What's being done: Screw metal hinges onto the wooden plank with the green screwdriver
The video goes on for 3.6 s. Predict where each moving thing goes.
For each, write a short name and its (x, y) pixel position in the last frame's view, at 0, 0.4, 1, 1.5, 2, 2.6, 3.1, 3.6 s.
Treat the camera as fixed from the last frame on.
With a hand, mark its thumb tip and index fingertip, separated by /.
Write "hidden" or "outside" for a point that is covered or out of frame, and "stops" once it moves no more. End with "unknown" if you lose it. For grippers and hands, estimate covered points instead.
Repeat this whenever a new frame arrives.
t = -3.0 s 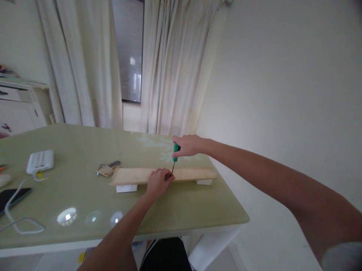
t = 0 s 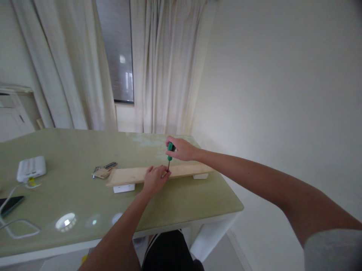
right hand: (166, 153)/(166, 147) (170, 155)/(168, 149) (170, 156)/(166, 149) (169, 153)/(173, 149) (166, 158)/(165, 147) (167, 158)/(165, 149) (165, 152)/(165, 148) (169, 151)/(164, 138)

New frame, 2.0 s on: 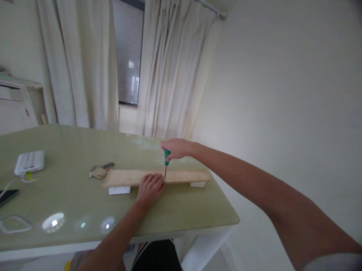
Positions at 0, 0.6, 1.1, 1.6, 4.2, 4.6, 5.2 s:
small metal hinge: (164, 182) (162, 183) (163, 182) (164, 181) (164, 160) (163, 164) (161, 170)
right hand: (164, 163)/(164, 152) (165, 162)/(164, 153) (163, 156)/(164, 152) (167, 155)/(164, 142) (169, 156)/(163, 149) (169, 157)/(164, 149) (172, 156)/(164, 149)

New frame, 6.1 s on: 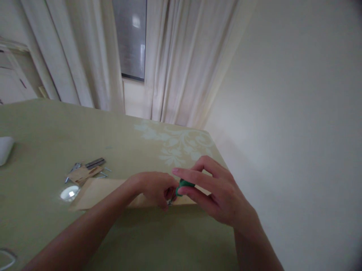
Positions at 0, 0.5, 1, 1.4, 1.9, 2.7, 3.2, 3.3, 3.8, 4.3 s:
left hand: (165, 209)/(170, 203) (164, 210)/(170, 202) (159, 202)/(164, 198) (159, 203)/(163, 199) (160, 204)/(168, 197) (168, 203)/(170, 203) (165, 201)/(170, 201) (165, 203)/(170, 201) (164, 206)/(170, 200) (162, 207)/(168, 203)
right hand: (185, 190)/(174, 170) (184, 190)/(175, 165) (186, 196)/(169, 169) (177, 179)/(182, 172) (184, 183)/(184, 177) (184, 193)/(183, 177) (185, 186)/(195, 174) (187, 188)/(194, 173) (190, 195)/(187, 177) (179, 186)/(190, 175)

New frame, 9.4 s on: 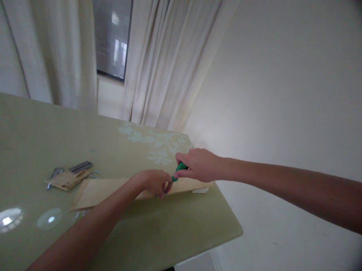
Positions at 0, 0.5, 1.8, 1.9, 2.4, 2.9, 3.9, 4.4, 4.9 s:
green-handled screwdriver: (177, 174) (178, 176) (171, 175) (171, 175) (167, 175) (168, 176) (182, 176) (187, 204) (190, 198)
left hand: (159, 198)/(164, 195) (159, 197)/(163, 194) (153, 196)/(158, 186) (153, 196)/(158, 186) (153, 196)/(157, 186) (153, 195)/(157, 185) (152, 195)/(155, 185) (153, 197)/(159, 189) (152, 198)/(154, 192)
right hand: (175, 177)/(181, 166) (176, 177)/(182, 171) (173, 176)/(176, 170) (173, 177)/(176, 171) (166, 174)/(169, 169) (167, 180)/(168, 166) (186, 181)/(186, 173) (193, 205)/(189, 202) (194, 200)/(190, 197)

